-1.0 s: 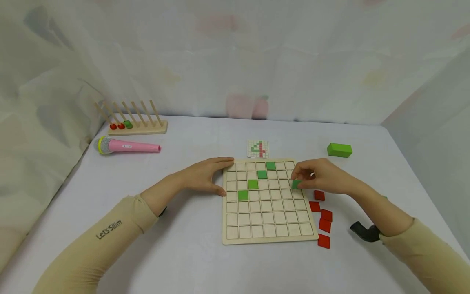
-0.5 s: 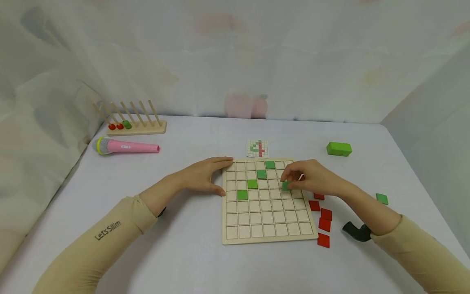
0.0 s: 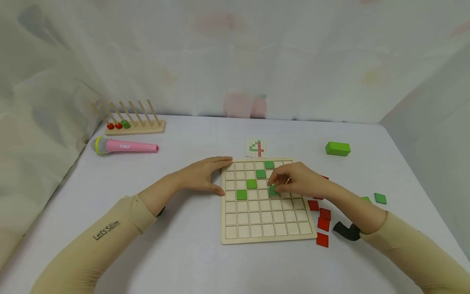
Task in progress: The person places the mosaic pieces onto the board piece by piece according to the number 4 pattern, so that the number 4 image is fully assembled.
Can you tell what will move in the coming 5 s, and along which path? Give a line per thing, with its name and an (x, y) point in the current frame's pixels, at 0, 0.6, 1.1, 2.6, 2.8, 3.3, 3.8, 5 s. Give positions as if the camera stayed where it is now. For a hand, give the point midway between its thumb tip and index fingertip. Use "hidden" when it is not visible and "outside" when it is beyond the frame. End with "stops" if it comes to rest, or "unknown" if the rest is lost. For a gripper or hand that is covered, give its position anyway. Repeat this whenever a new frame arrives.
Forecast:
green square mosaic tile: (272, 190) (259, 195) (245, 196) (242, 207) stops
right hand: (268, 190) (253, 194) (240, 196) (237, 206) (238, 200) (261, 179) (293, 161) (359, 194)

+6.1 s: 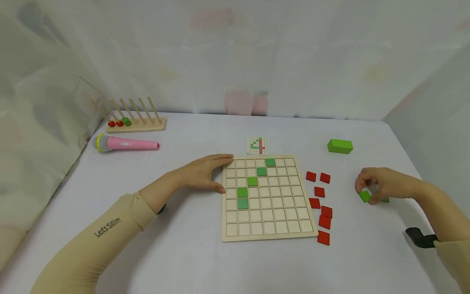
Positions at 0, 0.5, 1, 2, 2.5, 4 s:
lime green square mosaic tile: (365, 196) (360, 189) (328, 174) (267, 188) (254, 190) (255, 203)
right hand: (361, 199) (357, 194) (320, 179) (260, 190) (247, 191) (250, 202)

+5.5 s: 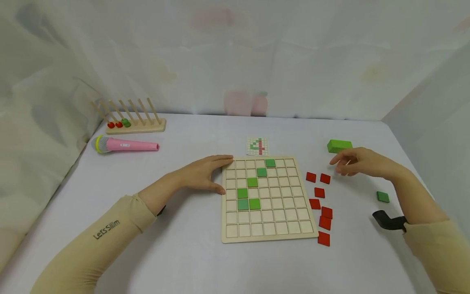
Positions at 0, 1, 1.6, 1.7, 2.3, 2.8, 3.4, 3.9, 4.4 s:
green square mosaic tile: (383, 197) (383, 197) (383, 196) (384, 197) (385, 198) (364, 184) (310, 181) (284, 190) (272, 188)
right hand: (331, 168) (380, 196) (381, 199) (381, 199) (385, 199) (360, 185) (305, 183) (281, 191) (265, 189)

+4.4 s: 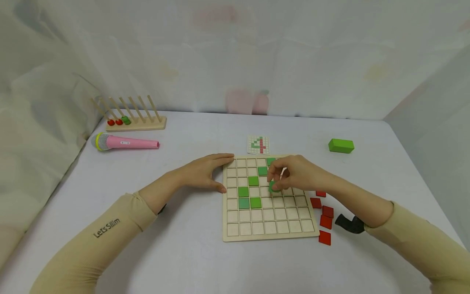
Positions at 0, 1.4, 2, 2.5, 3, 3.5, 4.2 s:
green square mosaic tile: (274, 187) (268, 203) stops
right hand: (267, 188) (262, 201) (262, 200) (269, 186) (293, 169) (303, 172) (310, 176)

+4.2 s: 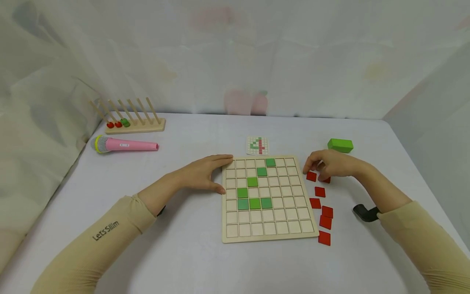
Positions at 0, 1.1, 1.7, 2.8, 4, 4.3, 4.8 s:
red square mosaic tile: (311, 176) (311, 175) (312, 174) (284, 167) (272, 171) stops
right hand: (309, 176) (308, 176) (309, 174) (279, 168) (267, 169) stops

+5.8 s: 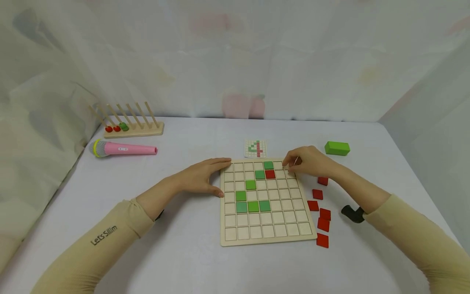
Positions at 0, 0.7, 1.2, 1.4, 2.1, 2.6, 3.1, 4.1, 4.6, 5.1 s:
red square mosaic tile: (322, 180) (322, 180) (322, 180) (322, 180) (322, 180) (325, 179) (320, 176) (292, 175) (281, 179) (274, 180)
right hand: (282, 170) (315, 173) (321, 180) (321, 180) (319, 182) (322, 180) (317, 177) (287, 174) (276, 177) (269, 179)

